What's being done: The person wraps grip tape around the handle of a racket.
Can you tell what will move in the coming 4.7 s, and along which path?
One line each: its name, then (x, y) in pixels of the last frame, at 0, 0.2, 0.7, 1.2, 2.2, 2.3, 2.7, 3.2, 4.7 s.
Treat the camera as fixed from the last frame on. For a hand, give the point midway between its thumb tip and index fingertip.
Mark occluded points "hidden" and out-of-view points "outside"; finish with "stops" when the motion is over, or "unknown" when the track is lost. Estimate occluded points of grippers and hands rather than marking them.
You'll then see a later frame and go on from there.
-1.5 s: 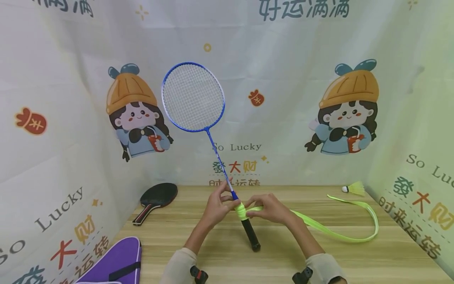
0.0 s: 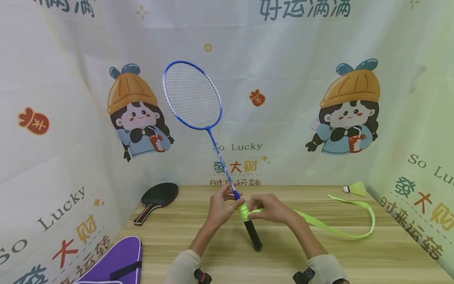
neon green grip tape: (324, 227) (323, 226) (320, 228) (319, 231) (318, 226) (317, 225) (316, 226) (313, 227) (310, 224)

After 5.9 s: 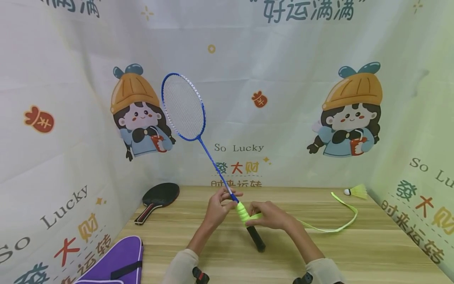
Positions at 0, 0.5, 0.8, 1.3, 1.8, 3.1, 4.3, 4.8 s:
neon green grip tape: (309, 226) (310, 226) (314, 229) (311, 227) (308, 226) (305, 225) (302, 225) (299, 225)

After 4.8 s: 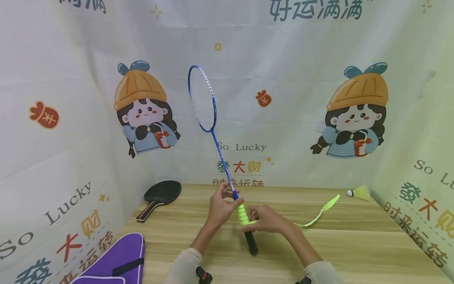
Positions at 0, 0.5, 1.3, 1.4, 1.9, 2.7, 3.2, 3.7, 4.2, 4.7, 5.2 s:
neon green grip tape: (302, 226) (303, 219) (301, 220) (301, 221) (299, 220) (295, 218) (292, 216) (289, 216) (288, 217) (295, 214) (292, 216)

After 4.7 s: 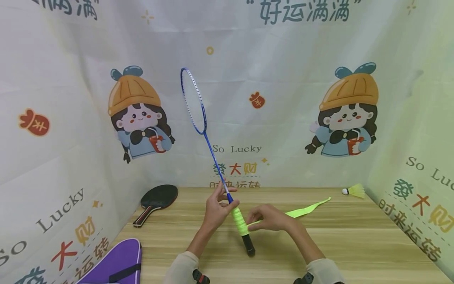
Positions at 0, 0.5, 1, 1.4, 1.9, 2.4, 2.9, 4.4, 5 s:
neon green grip tape: (291, 214) (288, 217) (286, 217) (284, 219) (242, 229) stops

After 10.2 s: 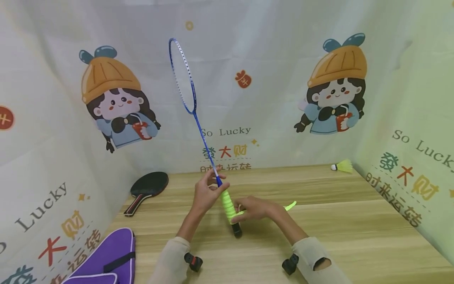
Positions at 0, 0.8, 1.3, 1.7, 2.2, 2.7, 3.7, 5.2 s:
blue badminton racket: (201, 130) (198, 131) (198, 133) (199, 132) (201, 133) (200, 132) (199, 132) (189, 140)

